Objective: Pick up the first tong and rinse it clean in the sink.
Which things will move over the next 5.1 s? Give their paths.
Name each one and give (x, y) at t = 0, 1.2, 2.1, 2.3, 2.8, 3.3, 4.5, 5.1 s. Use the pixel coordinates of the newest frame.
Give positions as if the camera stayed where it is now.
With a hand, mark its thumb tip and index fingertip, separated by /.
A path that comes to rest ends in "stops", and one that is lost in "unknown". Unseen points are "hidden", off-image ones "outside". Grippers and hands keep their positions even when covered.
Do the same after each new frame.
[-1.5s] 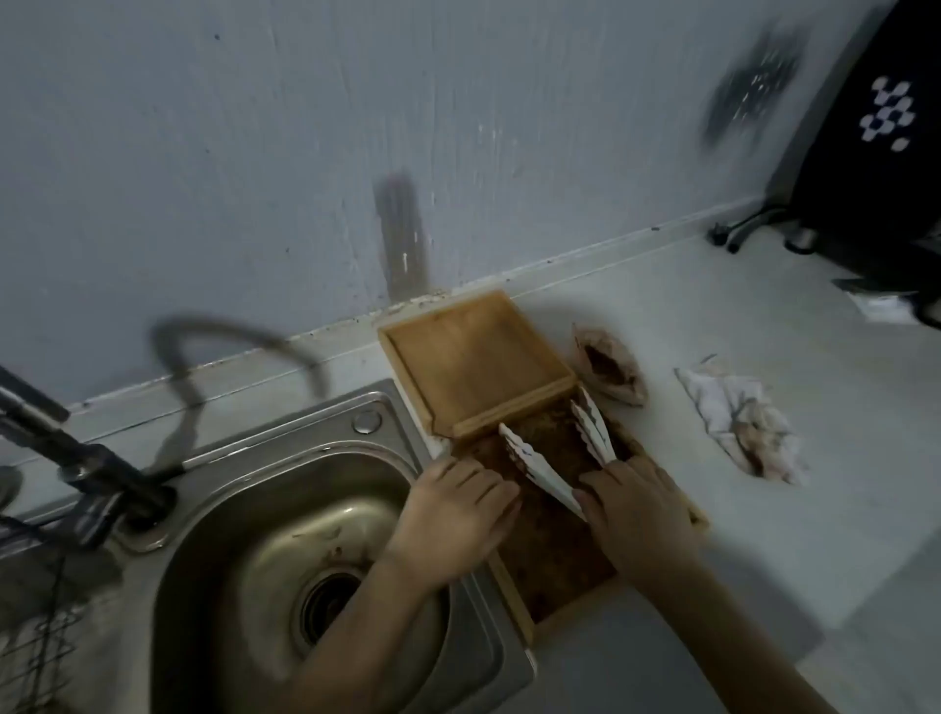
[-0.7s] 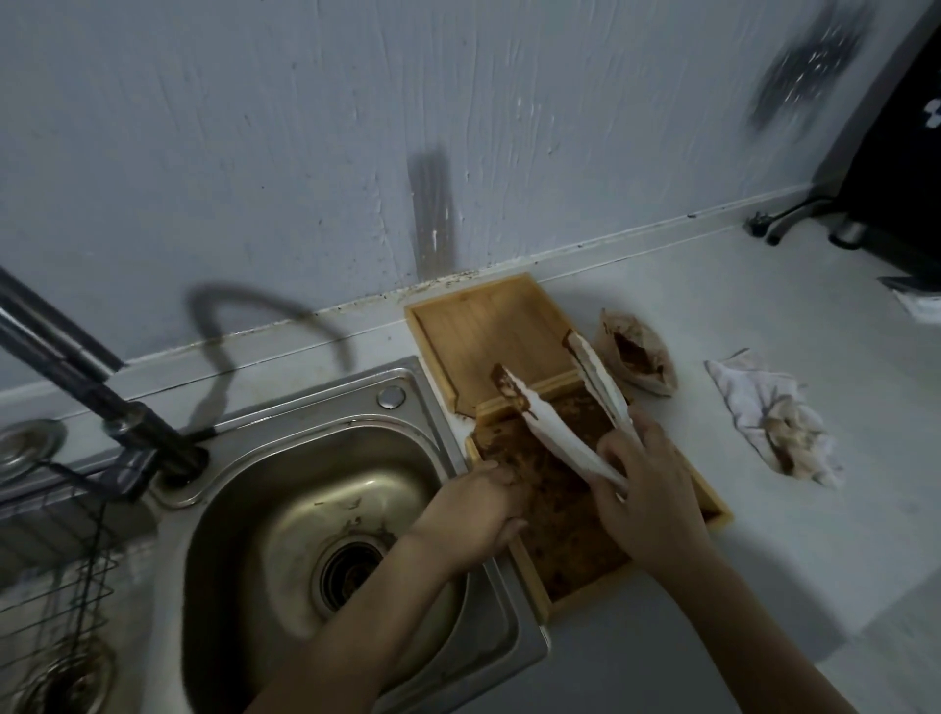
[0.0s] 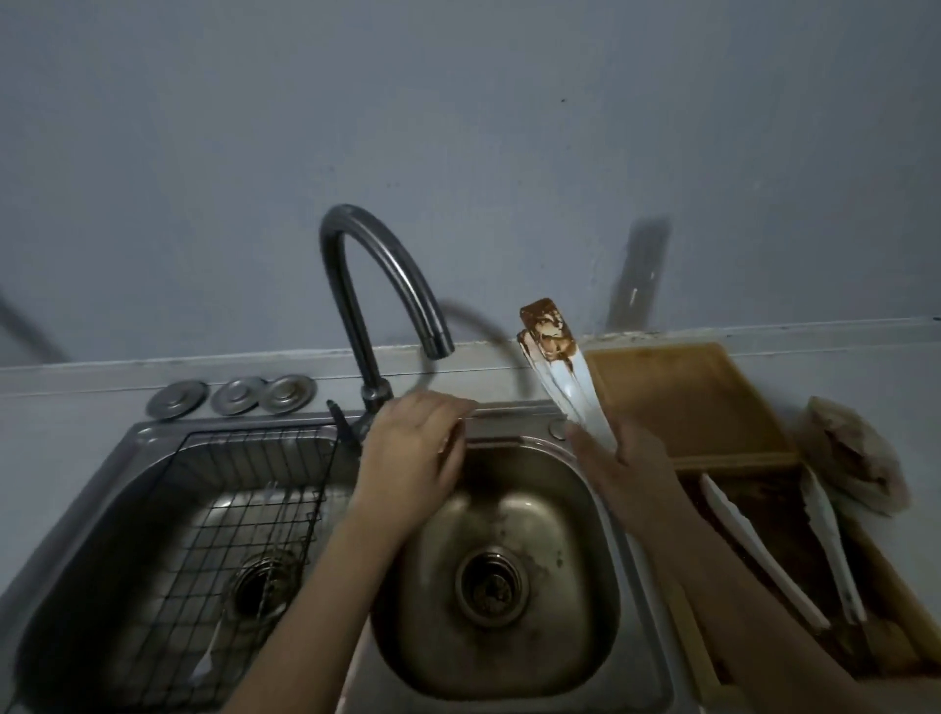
white tongs with flat tips: (579, 395) (510, 471) (503, 477) (504, 476) (493, 482) (485, 487) (489, 517) (498, 516)
left hand: (457, 426)/(469, 406) (333, 407)/(337, 409) (328, 411)/(332, 418) (329, 410)/(334, 412) (343, 413)/(335, 416) (335, 416)/(332, 423) (484, 482)/(419, 464) (474, 475)/(438, 463)
right hand: (562, 418)/(566, 443) (520, 471)/(529, 514) (511, 478)/(524, 520) (511, 480)/(528, 519) (499, 489)/(518, 526) (493, 491)/(512, 528) (494, 523)/(513, 558) (511, 523)/(535, 560)

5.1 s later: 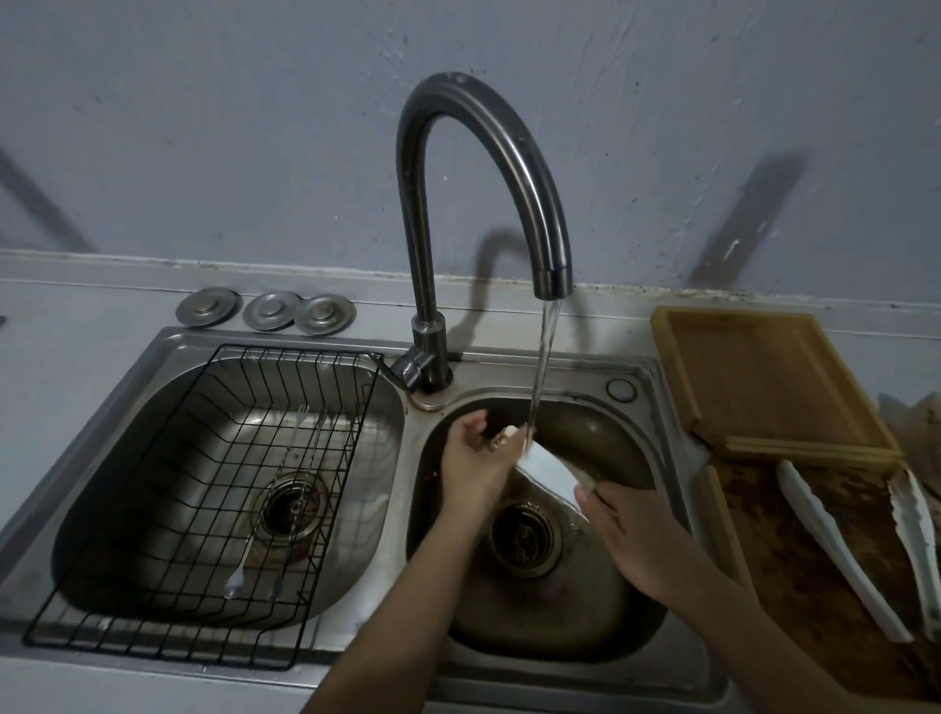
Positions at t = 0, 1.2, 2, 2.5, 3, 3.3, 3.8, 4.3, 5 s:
white tongs with flat tips: (559, 480) (571, 468) (566, 474) (578, 469) (587, 472) (600, 466) (591, 477) (569, 489) (539, 465)
left hand: (533, 431)/(491, 413) (473, 428)/(499, 433) (492, 438)/(500, 418) (558, 454)/(538, 415) (555, 430)/(555, 415) (530, 465)/(532, 428) (512, 435)/(520, 428) (510, 406)/(544, 409) (508, 405)/(505, 417)
right hand: (575, 490)/(602, 535) (592, 478)/(610, 522) (606, 530)/(592, 467) (625, 496)/(616, 460) (631, 499)/(613, 474) (595, 508)/(617, 457) (595, 472)/(604, 484) (573, 469)/(563, 517) (548, 481)/(553, 499)

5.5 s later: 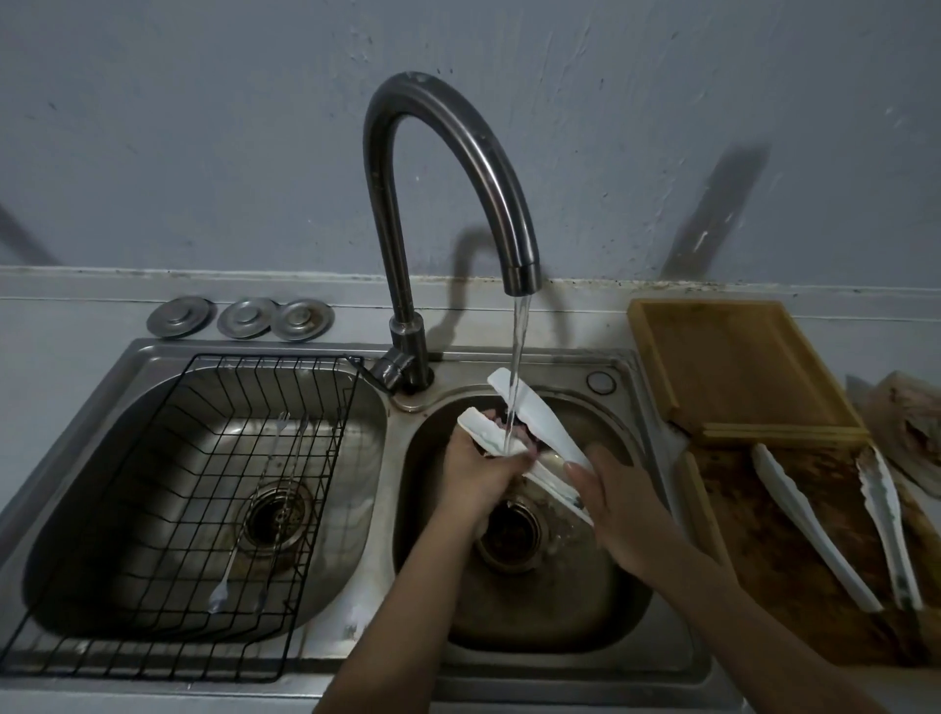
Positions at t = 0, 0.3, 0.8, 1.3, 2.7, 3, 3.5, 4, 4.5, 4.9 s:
white tongs with flat tips: (550, 459) (550, 461) (552, 462) (558, 473) (514, 438) (501, 438) (507, 436) (507, 448) (525, 454) (548, 469)
metal faucet lever: (362, 369) (362, 369) (362, 369) (362, 369) (362, 369) (362, 369) (362, 369) (361, 365) (361, 350) (362, 339)
left hand: (545, 455)/(513, 430) (481, 426)/(518, 448) (509, 438)/(510, 414) (542, 498)/(529, 399) (508, 441)/(520, 469) (477, 445)/(482, 459) (458, 431)/(448, 414) (377, 361)/(348, 361) (369, 358)/(354, 345) (389, 364)/(359, 344)
right hand: (565, 464)/(574, 487) (561, 466)/(576, 486) (560, 461)/(573, 490) (546, 450)/(564, 476) (511, 387)/(538, 362) (527, 373)/(553, 373) (543, 443)/(556, 421) (527, 455)/(553, 502) (548, 462)/(567, 510) (564, 475)/(596, 528)

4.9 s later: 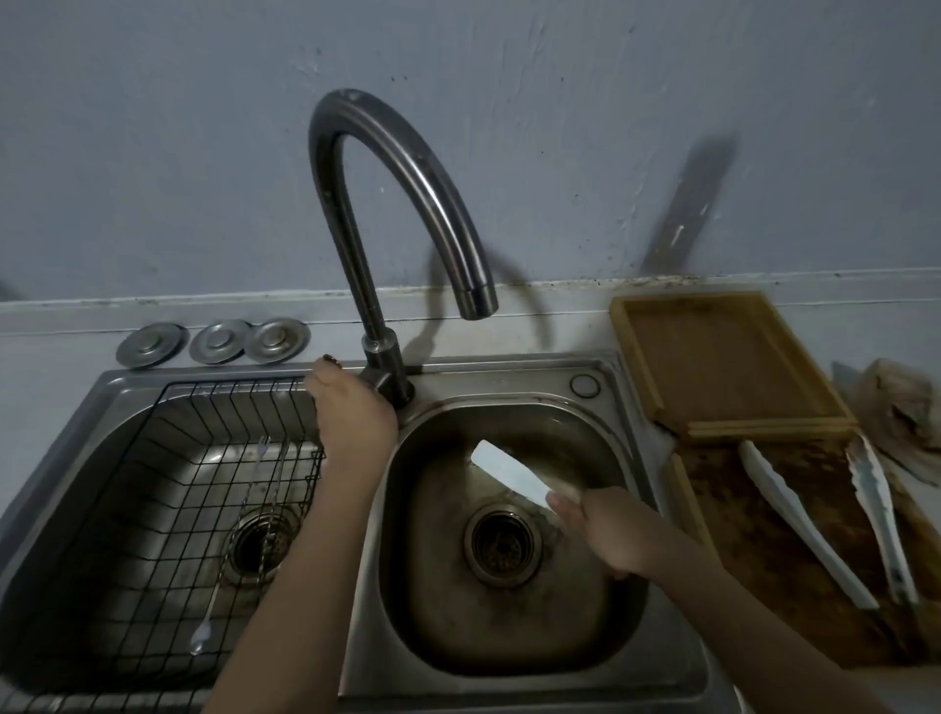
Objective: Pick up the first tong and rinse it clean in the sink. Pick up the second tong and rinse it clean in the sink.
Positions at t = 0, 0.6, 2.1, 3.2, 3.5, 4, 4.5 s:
white tongs with flat tips: (529, 484) (726, 347) (708, 363) stops
white tongs with scalloped tips: (848, 533) (848, 533) (848, 533) (848, 500) (769, 388) (545, 437) (522, 454)
left hand: (359, 386)/(327, 368) (627, 384)/(645, 361) (632, 412)/(664, 366) (679, 529)/(702, 505) (620, 461)/(630, 445) (355, 381)/(318, 361) (330, 357)/(332, 360)
right hand: (546, 489)/(582, 541) (728, 359)/(736, 382) (776, 376)/(773, 366) (849, 517)/(855, 517) (770, 421)/(777, 433) (567, 406)/(550, 466) (543, 430)/(538, 496)

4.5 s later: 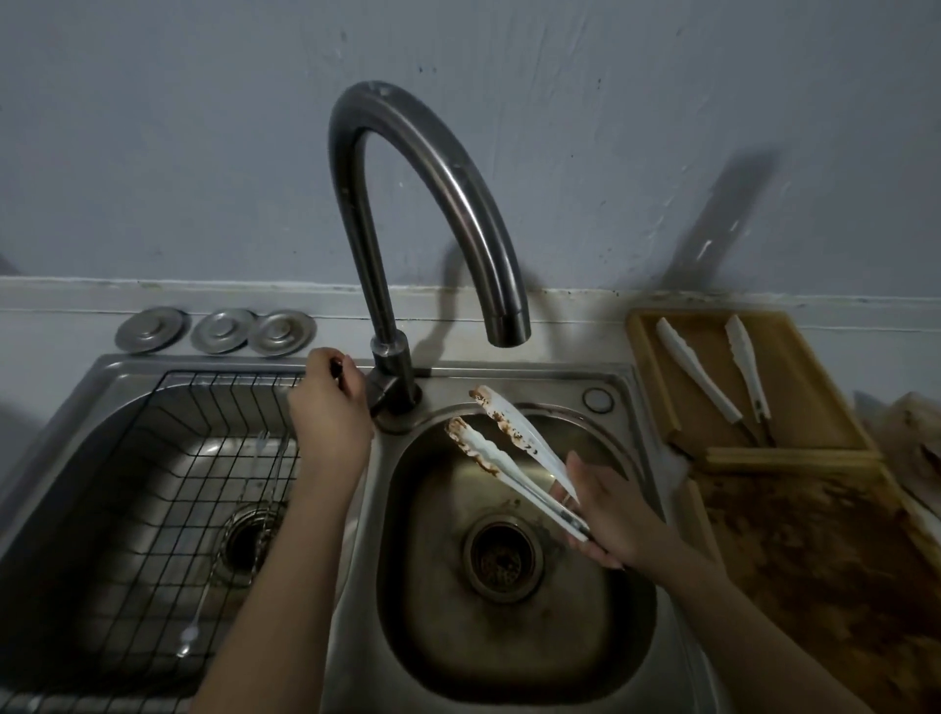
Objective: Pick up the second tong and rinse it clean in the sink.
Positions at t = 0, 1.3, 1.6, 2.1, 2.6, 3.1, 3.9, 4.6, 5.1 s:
white tongs with scalloped tips: (537, 471) (515, 512) (515, 510) (514, 509) (516, 514) (535, 530) (558, 533) (563, 529) (561, 505)
metal faucet lever: (337, 371) (339, 381) (342, 381) (339, 388) stops
left hand: (342, 356)/(343, 359) (336, 374)/(343, 378) (339, 377)/(346, 375) (331, 393)/(346, 382) (438, 429)/(366, 397) (513, 471)/(438, 447) (492, 461)/(473, 460) (505, 460)/(509, 467) (497, 481)/(489, 460)
right hand: (561, 449)/(552, 517) (537, 478)/(533, 535) (535, 478)/(534, 534) (535, 477)/(532, 535) (536, 480)/(533, 540) (554, 500)/(548, 549) (586, 530)/(597, 579) (592, 526)/(594, 565) (591, 483)/(571, 529)

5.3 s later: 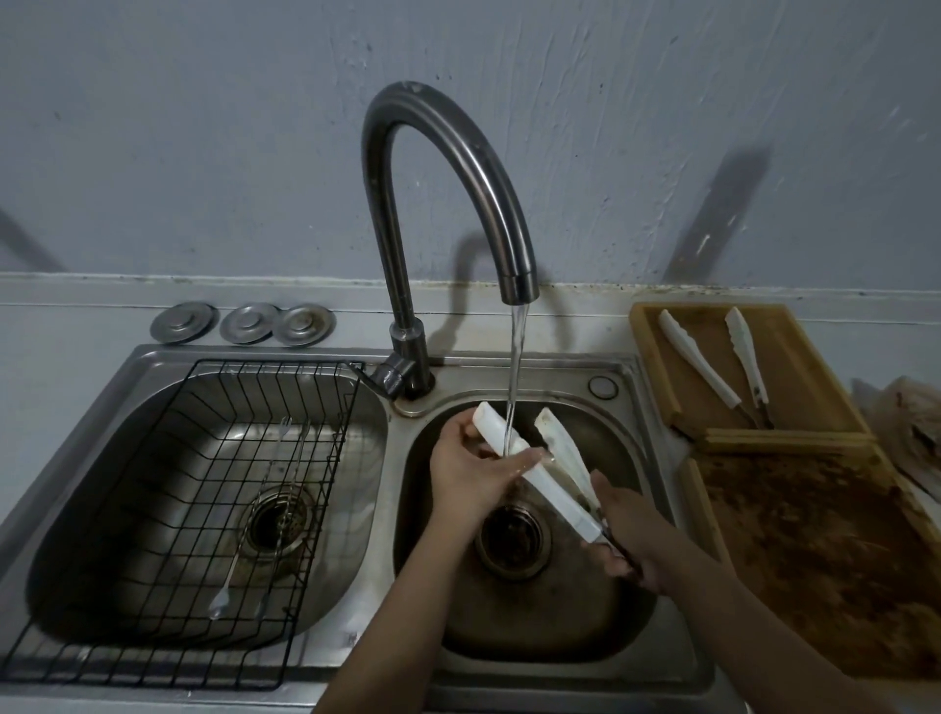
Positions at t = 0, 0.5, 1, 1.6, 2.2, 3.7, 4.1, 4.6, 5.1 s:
white tongs with scalloped tips: (563, 484) (565, 503) (578, 469) (585, 477) (583, 477) (565, 493) (564, 494) (560, 476) (542, 473)
left hand: (540, 453)/(492, 417) (527, 436)/(497, 447) (514, 471)/(495, 430) (498, 443)/(518, 455) (490, 440)/(515, 459) (494, 447)/(507, 449) (504, 470)/(510, 464) (511, 440)/(515, 414) (511, 423)/(485, 399)
right hand: (590, 468)/(574, 524) (594, 501)/(586, 554) (583, 491)/(601, 481) (603, 498)/(618, 495) (596, 506)/(616, 497) (602, 491)/(607, 551) (605, 491)/(626, 547) (575, 466)/(566, 522) (553, 462)/(545, 518)

